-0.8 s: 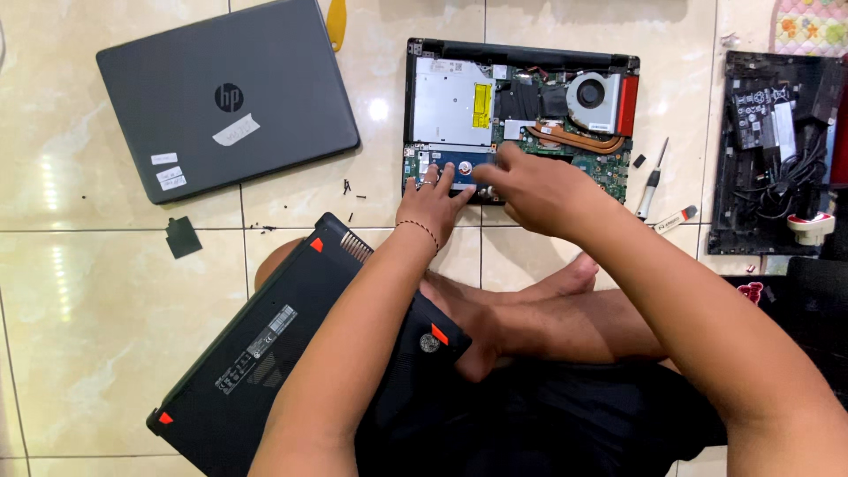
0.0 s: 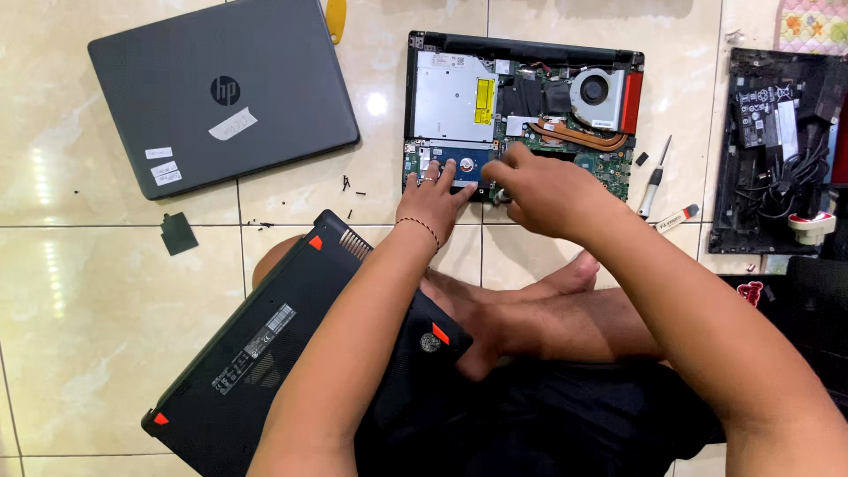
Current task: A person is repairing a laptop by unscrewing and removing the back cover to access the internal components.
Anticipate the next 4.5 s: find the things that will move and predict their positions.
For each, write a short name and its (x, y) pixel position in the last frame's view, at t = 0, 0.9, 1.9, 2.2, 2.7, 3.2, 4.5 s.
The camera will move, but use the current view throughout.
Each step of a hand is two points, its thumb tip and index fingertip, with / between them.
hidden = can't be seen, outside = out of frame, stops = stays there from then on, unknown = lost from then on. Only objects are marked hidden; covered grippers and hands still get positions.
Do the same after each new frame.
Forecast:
black laptop bottom cover with orange feet: (299, 367) (299, 367) (305, 332) (483, 162) (519, 128) (507, 131) (511, 135)
black and silver screwdriver-like tool: (498, 193) (527, 263) (511, 278) (719, 155) (667, 137) (649, 140) (664, 133)
left hand: (450, 205)/(473, 190) (388, 129)/(392, 115) (178, 374)/(137, 359) (376, 181)/(334, 134) (431, 97)/(408, 70) (433, 100)/(414, 63) (442, 106)/(421, 76)
right hand: (512, 198)/(496, 174) (529, 290)/(513, 282) (484, 286)/(496, 279) (654, 164)/(680, 178) (633, 144)/(651, 159) (625, 151)/(641, 162) (629, 158)/(646, 160)

